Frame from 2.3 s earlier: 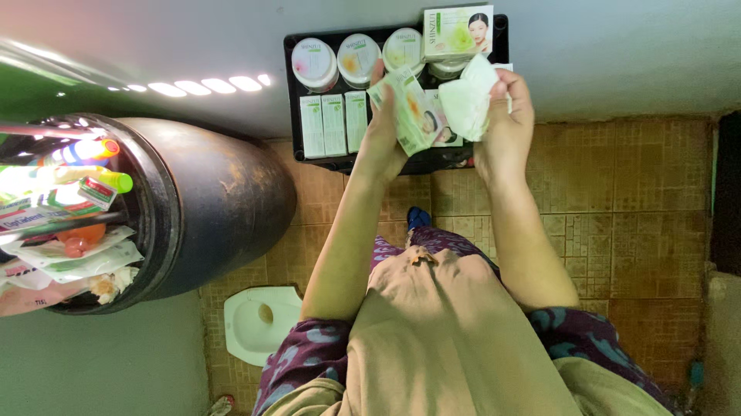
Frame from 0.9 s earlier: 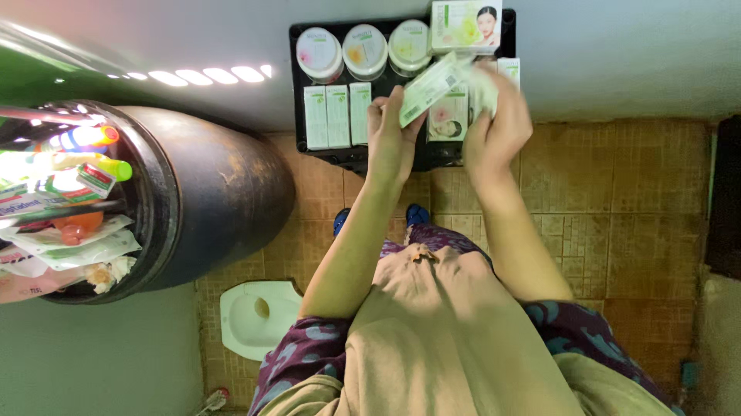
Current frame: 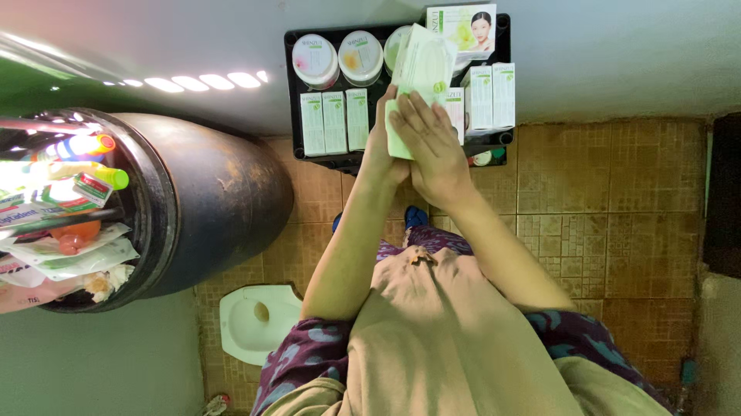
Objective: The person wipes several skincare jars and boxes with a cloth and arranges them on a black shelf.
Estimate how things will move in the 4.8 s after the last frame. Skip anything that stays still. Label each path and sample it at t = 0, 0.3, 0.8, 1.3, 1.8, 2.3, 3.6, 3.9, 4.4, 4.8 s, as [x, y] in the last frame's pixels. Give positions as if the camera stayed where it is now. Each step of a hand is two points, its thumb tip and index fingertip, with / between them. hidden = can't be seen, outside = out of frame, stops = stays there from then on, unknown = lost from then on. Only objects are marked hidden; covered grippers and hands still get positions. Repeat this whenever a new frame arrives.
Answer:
white soap box with orange flower: [424, 67] [436, 87] [429, 90] [432, 104] [424, 93] [418, 118] [387, 104] [385, 107] [380, 113] [378, 113]
white wiping cloth: [401, 131] [459, 76] [517, 69] [462, 87] [428, 107] [429, 112] [405, 136] [398, 138] [388, 147] [389, 138]
left hand: [386, 91]/[414, 88] [402, 100]/[432, 97] [426, 122]/[396, 74] [431, 138]/[408, 83] [427, 123]/[402, 81] [428, 135]/[398, 70] [369, 127]/[361, 91] stops
right hand: [426, 139]/[400, 108] [472, 95]/[452, 54] [515, 86]/[517, 66] [484, 100]/[455, 72] [453, 108]/[436, 90] [445, 122]/[417, 104] [389, 126]/[405, 101] [381, 134]/[399, 111] [379, 150]/[392, 137] [382, 149]/[401, 88]

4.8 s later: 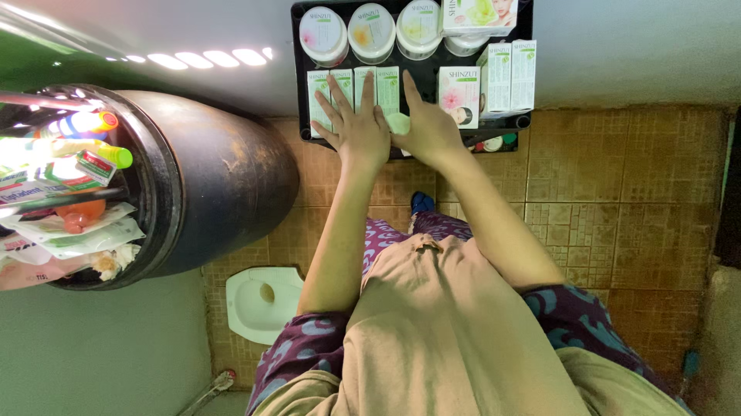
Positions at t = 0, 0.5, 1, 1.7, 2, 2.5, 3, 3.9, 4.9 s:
white soap box with pink flower: [460, 97] [460, 97] [460, 97] [460, 97] [460, 97] [460, 97] [451, 93] [437, 81] [437, 78]
white wiping cloth: [398, 124] [399, 127] [400, 131] [395, 137] [393, 131] [438, 115] [438, 116] [449, 109] [421, 78]
left hand: [376, 111]/[370, 76] [387, 114]/[361, 79] [395, 112]/[352, 76] [392, 113]/[340, 72] [390, 110]/[336, 71] [400, 109]/[369, 71] [395, 108]/[363, 72] [423, 90]/[404, 61] [409, 91]/[388, 52]
right hand: [390, 136]/[412, 71] [392, 141]/[394, 78] [391, 145]/[391, 91] [382, 153]/[392, 109] [386, 141]/[396, 110] [424, 127]/[442, 102] [433, 126]/[464, 84] [427, 110]/[472, 64] [428, 109]/[413, 85]

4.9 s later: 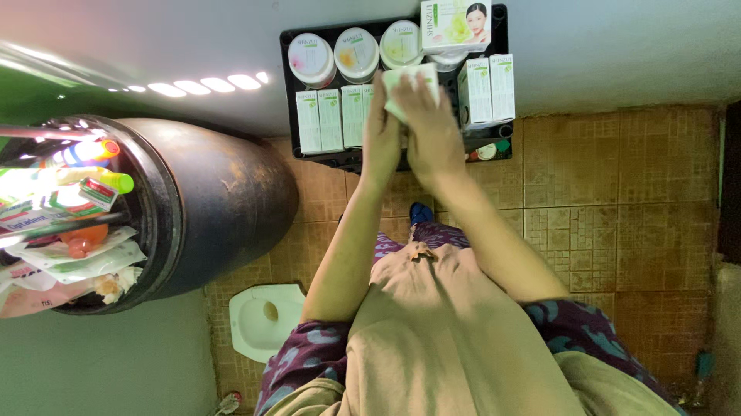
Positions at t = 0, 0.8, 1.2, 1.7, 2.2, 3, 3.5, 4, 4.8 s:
white soap box with pink flower: [415, 92] [418, 123] [415, 128] [410, 119] [364, 96] [392, 105] [411, 101] [395, 109] [393, 108]
white wiping cloth: [408, 90] [422, 79] [438, 83] [465, 78] [424, 129] [440, 117] [422, 125] [405, 129] [407, 123]
left hand: [397, 102]/[376, 67] [408, 93]/[426, 98] [398, 97]/[428, 111] [405, 109]/[416, 82] [349, 79]/[337, 73] [370, 78]/[368, 67] [390, 123]/[368, 89] [386, 124]/[367, 89] [396, 123]/[365, 94]
right hand: [416, 119]/[400, 97] [434, 80]/[419, 60] [452, 88]/[433, 83] [480, 69]/[466, 81] [445, 107]/[435, 110] [426, 121]/[422, 90] [408, 118]/[423, 110] [392, 125]/[407, 122] [405, 126]/[403, 106]

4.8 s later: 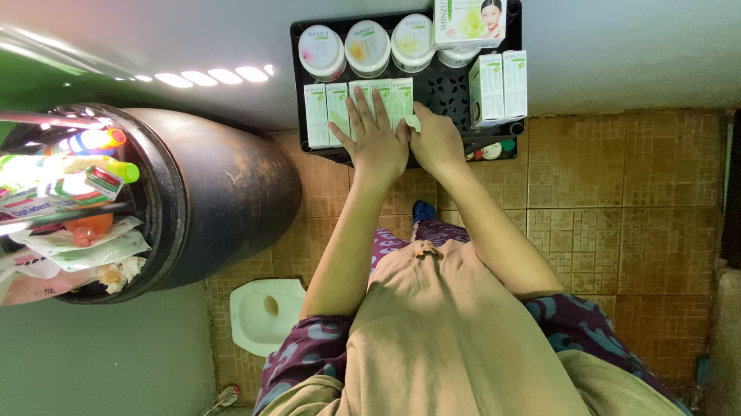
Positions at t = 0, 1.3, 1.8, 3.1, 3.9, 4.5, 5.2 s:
white soap box with blue flower: [487, 89] [487, 89] [487, 89] [455, 110] [430, 107] [445, 128] [438, 121]
white wiping cloth: [413, 122] [410, 125] [433, 119] [509, 88] hidden hidden hidden
left hand: [401, 122]/[370, 92] [373, 117]/[326, 85] [379, 119]/[339, 87] [428, 107]/[419, 65] [427, 104]/[426, 81] [448, 151]/[448, 101] [441, 138]/[415, 83]
right hand: [410, 125]/[409, 105] [406, 127]/[409, 109] [429, 124]/[436, 102] [481, 95]/[496, 64] [449, 80]/[444, 54] [471, 74]/[453, 74] [470, 72]/[452, 84]

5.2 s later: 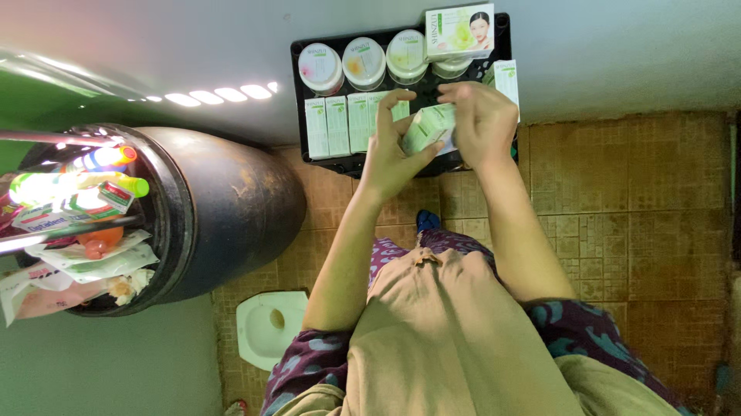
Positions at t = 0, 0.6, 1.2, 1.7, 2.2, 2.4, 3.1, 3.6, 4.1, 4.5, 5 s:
white soap box with blue flower: [433, 131] [443, 130] [437, 118] [425, 88] [410, 77] [403, 85] [412, 76] [400, 78] [401, 80] [433, 103] [419, 107]
white wiping cloth: hidden hidden hidden [466, 78] [426, 116] [456, 113] [457, 90] [469, 93] [476, 105] [451, 83] [429, 105]
left hand: [437, 147]/[409, 95] [439, 141]/[406, 83] [426, 130]/[404, 81] [409, 108]/[407, 97] [404, 105]/[379, 92] [395, 110]/[377, 97] [401, 105]/[386, 91] [389, 108]/[373, 93] [397, 105]/[359, 83] [428, 126]/[409, 98] [420, 129]/[405, 102]
right hand: [462, 83]/[445, 95] [473, 72]/[454, 93] [481, 73]/[467, 78] [443, 114]/[467, 67] [432, 125]/[448, 88] [452, 103]/[465, 67] [465, 93]/[476, 59] [487, 90]/[496, 64] [493, 88]/[486, 77] [466, 94]/[470, 84] [421, 140]/[406, 128]

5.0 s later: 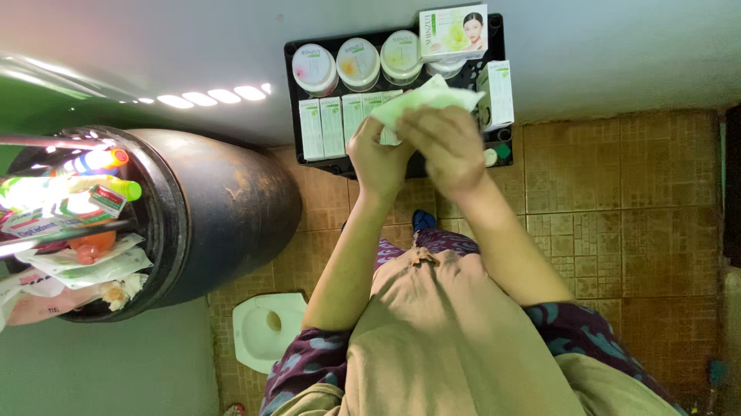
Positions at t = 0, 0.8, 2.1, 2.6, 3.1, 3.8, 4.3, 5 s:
white soap box with blue flower: [417, 105] [396, 111] [382, 114] [405, 108] [433, 105] [417, 113] stops
white wiping cloth: [426, 102] [456, 115] [431, 141] [449, 133] hidden hidden hidden hidden
left hand: [418, 126]/[402, 99] [366, 108]/[368, 88] [342, 108]/[354, 83] [367, 94]/[373, 67] [409, 138]/[391, 102] [403, 138]/[389, 105] stops
right hand: [419, 137]/[403, 125] [479, 103]/[464, 99] [430, 113]/[415, 107] [418, 137]/[428, 118] [435, 124]/[449, 122] [410, 139]/[428, 133] [410, 139]/[420, 123] [412, 139]/[422, 120]

